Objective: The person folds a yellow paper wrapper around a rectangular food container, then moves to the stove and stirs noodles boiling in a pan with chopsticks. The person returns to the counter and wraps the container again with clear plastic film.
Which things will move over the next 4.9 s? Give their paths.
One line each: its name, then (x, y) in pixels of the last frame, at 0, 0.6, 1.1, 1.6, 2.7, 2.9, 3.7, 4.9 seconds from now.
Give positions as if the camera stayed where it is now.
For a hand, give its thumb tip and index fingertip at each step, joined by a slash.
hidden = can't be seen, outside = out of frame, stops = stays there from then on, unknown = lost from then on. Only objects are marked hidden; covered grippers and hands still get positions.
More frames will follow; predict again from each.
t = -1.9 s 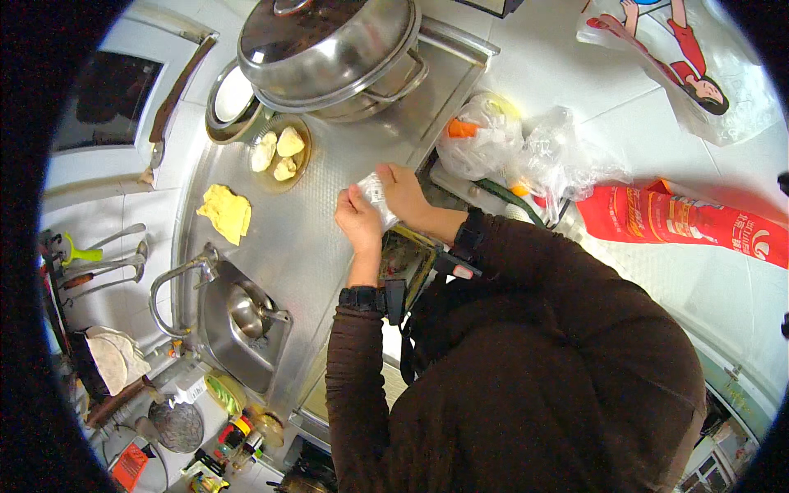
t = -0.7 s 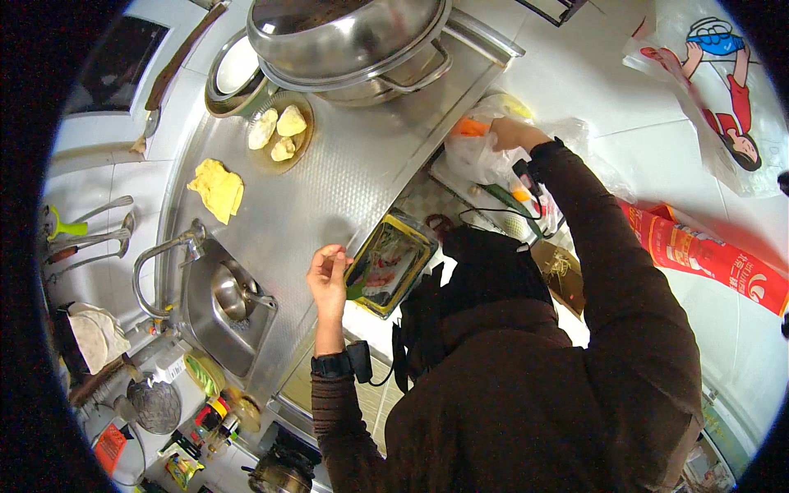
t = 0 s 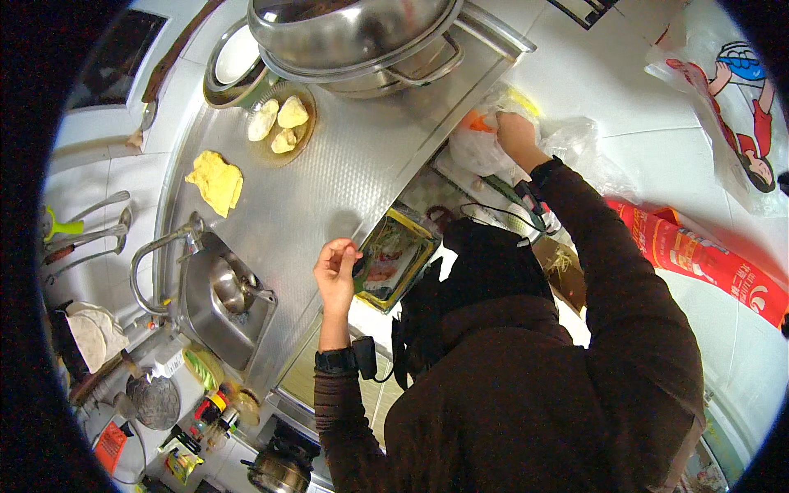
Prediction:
large clear plastic bag: (579, 150) (579, 150) (579, 150) (579, 150) (579, 150) (579, 150) (579, 150) (560, 162)
translucent grocery bag with orange and yellow contents: (491, 133) (489, 137) (487, 136) (487, 139) (485, 135) (484, 135) (486, 139) (474, 146)
left hand: (350, 247)/(349, 242) (356, 251)/(355, 244) (357, 253)/(355, 247) (353, 255)/(352, 248) (353, 260)/(357, 254) (355, 261)/(358, 255) (350, 264)/(350, 256) (338, 248)/(339, 240)
right hand: (499, 130)/(498, 121) (472, 140)/(477, 126) (509, 118)/(510, 111) (480, 125)/(482, 112) (469, 123)/(466, 114) (462, 122)/(471, 116) (470, 135)/(472, 128) (575, 129)/(571, 129)

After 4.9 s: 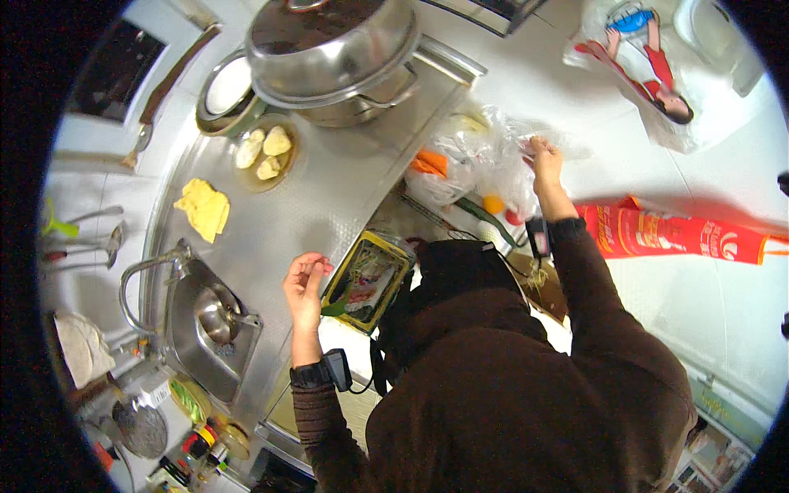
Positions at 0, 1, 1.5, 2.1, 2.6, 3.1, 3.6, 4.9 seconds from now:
large clear plastic bag: (515, 166) (269, 286) (278, 280) (264, 268) (273, 268) (276, 253) (270, 265) (274, 283)
left hand: (319, 262)/(320, 255) (280, 338)/(251, 327) (305, 349)/(308, 346) (281, 340)/(286, 336) (275, 348)/(281, 346) (293, 337)/(291, 331) (324, 332)/(309, 327) (325, 353)/(327, 358)
right hand: (531, 141)/(527, 141) (342, 238)/(331, 222) (340, 214)/(338, 207) (341, 176)/(337, 177) (360, 147)/(355, 138) (335, 274)/(327, 274) (306, 314)/(312, 313) (312, 161)/(313, 130)

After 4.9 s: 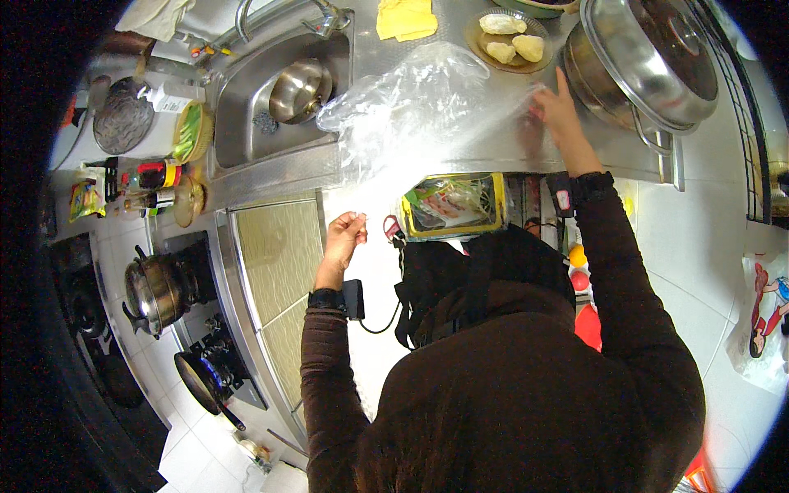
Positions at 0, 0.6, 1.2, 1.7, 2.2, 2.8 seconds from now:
large clear plastic bag: (417, 123) (419, 135) (395, 110) (412, 114) (434, 107) (435, 106)
left hand: (364, 215)/(360, 222) (423, 247)/(423, 250) (438, 248)/(444, 242) (316, 159)/(316, 159) (335, 136)/(327, 121) (306, 134)/(304, 133)
right hand: (536, 89)/(555, 73) (442, 170)/(446, 170) (455, 94)/(446, 85) (463, 193)/(470, 160) (505, 152)/(504, 133) (542, 133)/(546, 127)

